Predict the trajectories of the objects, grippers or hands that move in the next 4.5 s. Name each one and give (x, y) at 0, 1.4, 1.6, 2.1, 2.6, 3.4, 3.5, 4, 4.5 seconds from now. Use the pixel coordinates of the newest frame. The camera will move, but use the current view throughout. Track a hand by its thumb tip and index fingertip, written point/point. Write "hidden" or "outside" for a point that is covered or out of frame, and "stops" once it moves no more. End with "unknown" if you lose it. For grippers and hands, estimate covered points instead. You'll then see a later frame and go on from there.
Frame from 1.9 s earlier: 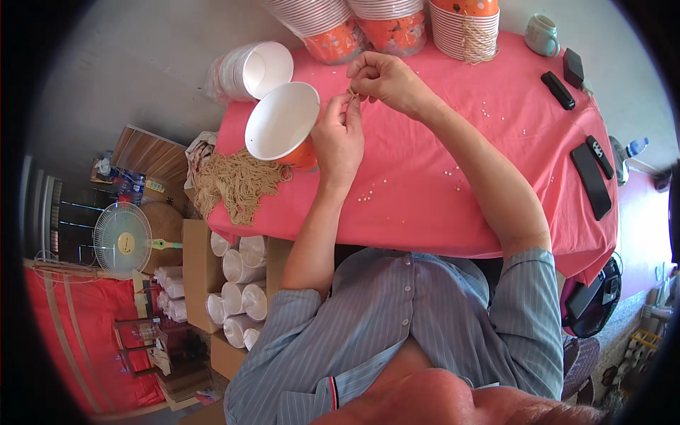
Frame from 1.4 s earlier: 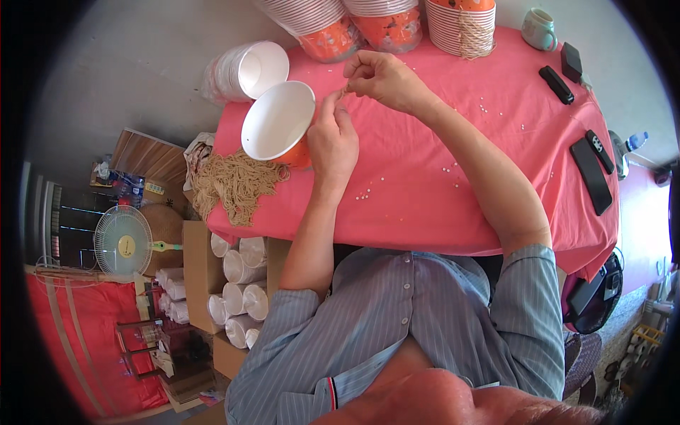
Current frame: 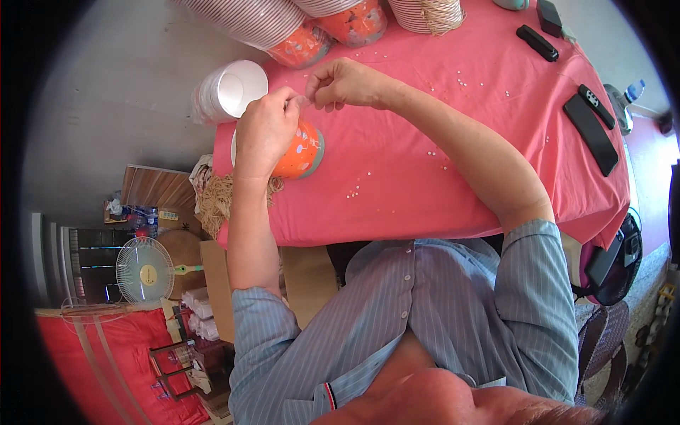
orange paper bucket with white interior: (293, 146) (292, 148) (292, 147) (260, 139) (256, 137) stops
left hand: (300, 98)/(294, 100) (292, 87)/(290, 87) (284, 100)/(286, 86) (313, 112)/(298, 103) (308, 103)/(304, 101) (306, 106)/(302, 103) (307, 106)/(303, 103) (302, 109)/(296, 101) (306, 108)/(298, 97)
right hand: (317, 104)/(308, 101) (320, 93)/(313, 94) (319, 90)/(311, 89) (317, 87)/(308, 84) (318, 97)/(309, 95) (315, 100)/(309, 99) (315, 100)/(309, 99) (315, 94)/(311, 93) (315, 100)/(307, 99)

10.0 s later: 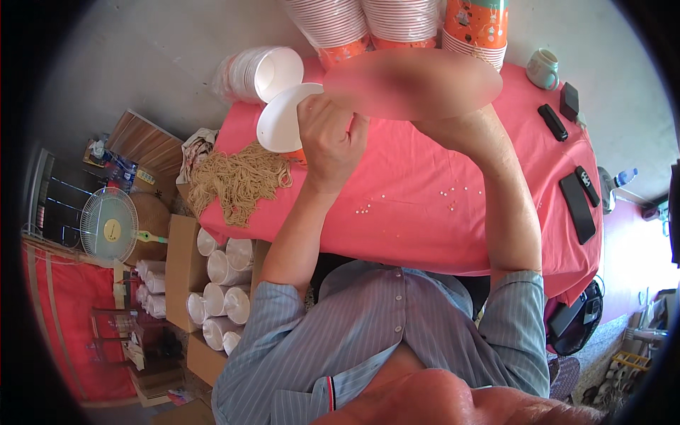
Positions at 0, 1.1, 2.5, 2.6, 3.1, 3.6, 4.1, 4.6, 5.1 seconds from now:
orange paper bucket with white interior: (289, 123) (302, 121) (338, 109) (338, 110) (331, 107) (327, 104) (326, 101) (321, 109) (346, 121)
piece of tan twine: hidden (375, 89) (363, 95) (372, 87) (415, 79) (435, 131) (425, 95) (419, 94) (396, 114)
left hand: (369, 101)/(367, 97) (364, 107)/(361, 103) (342, 125)/(343, 116) (342, 127)/(342, 119) (346, 127)/(347, 116) (345, 120)/(342, 110) (352, 118)/(349, 111) (361, 117)/(357, 106) (299, 108)/(297, 103)
right hand: (398, 89)/(389, 78) (398, 79)/(390, 68) (401, 81)/(393, 65) (421, 71)/(414, 47) (486, 64)/(483, 53) (547, 156)/(541, 175) (512, 125)/(478, 97) (521, 36)/(490, 10) (388, 78)/(388, 76)

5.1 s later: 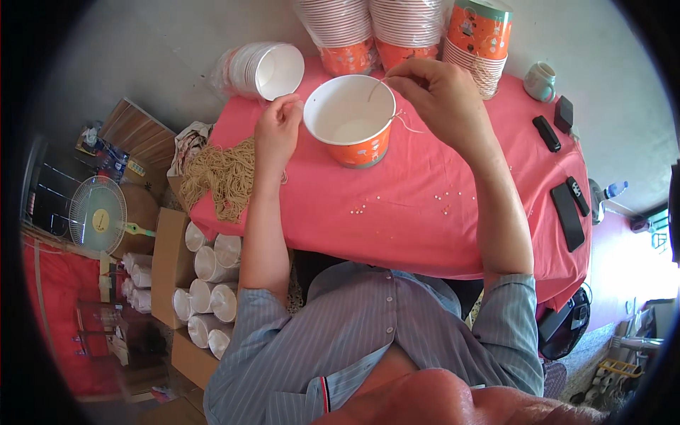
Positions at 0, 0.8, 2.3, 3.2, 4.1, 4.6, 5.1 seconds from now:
orange paper bucket with white interior: (352, 120) (352, 120) (409, 141) (409, 136) (403, 143) (404, 141) (405, 134)
piece of tan twine: (402, 117) (374, 109) (367, 117) (365, 122) (368, 108) (377, 115) (388, 104)
left hand: (303, 104)/(300, 99) (354, 138)/(348, 108) (367, 147)/(362, 107) (358, 125)/(361, 114) (375, 74)/(377, 68) (368, 102)/(372, 104) (380, 118)/(381, 124)
right hand: (398, 82)/(397, 79) (392, 106)/(392, 104) (382, 113)/(381, 111) (379, 120)/(377, 121) (366, 95)/(368, 101) (380, 84)/(377, 91) (405, 92)/(385, 73)

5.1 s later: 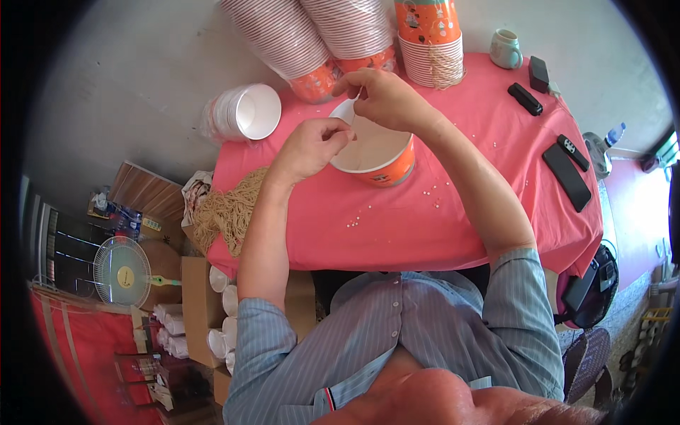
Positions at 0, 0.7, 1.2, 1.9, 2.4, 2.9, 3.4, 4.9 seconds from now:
orange paper bucket with white interior: (373, 142) (366, 149) (360, 139) (357, 133) (360, 143) (361, 143) (361, 140) (365, 150)
piece of tan twine: (352, 119) (344, 119) (342, 126) (340, 104) (332, 129) (336, 129) (335, 126) (341, 124)
left hand: (347, 134)/(352, 139) (335, 121)/(340, 132) (333, 122)/(339, 132) (326, 118)/(327, 122) (325, 121)/(332, 125) (329, 129)/(337, 128) (326, 125)/(333, 127) (336, 132)/(341, 135)
right hand: (362, 104)/(340, 91) (361, 117)/(357, 107) (351, 126)/(353, 122) (360, 86)/(366, 86) (339, 126)/(341, 125) (333, 117)/(330, 121) (344, 114)/(339, 110) (345, 112)/(340, 112)

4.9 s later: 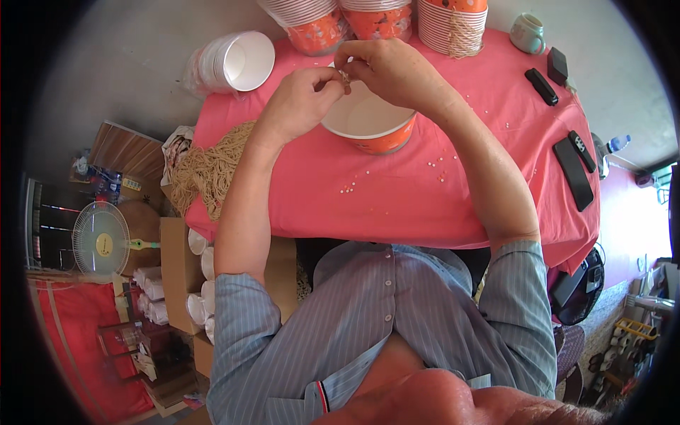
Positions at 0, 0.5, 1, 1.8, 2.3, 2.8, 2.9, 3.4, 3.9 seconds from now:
left hand: (339, 85)/(343, 90) (346, 90)/(349, 86) (345, 86)/(345, 85) (345, 82)/(345, 82) (337, 76)/(343, 76) (329, 83)/(336, 87) (327, 88)/(335, 91) (353, 82)/(342, 52) (352, 74)/(348, 61)
right hand: (352, 64)/(345, 63) (352, 73)/(347, 77) (353, 78)/(347, 77) (357, 77)/(348, 71) (359, 79)/(349, 73) (360, 83)/(349, 75) (359, 77)/(350, 70) (361, 71)/(341, 66) (363, 59)/(348, 53)

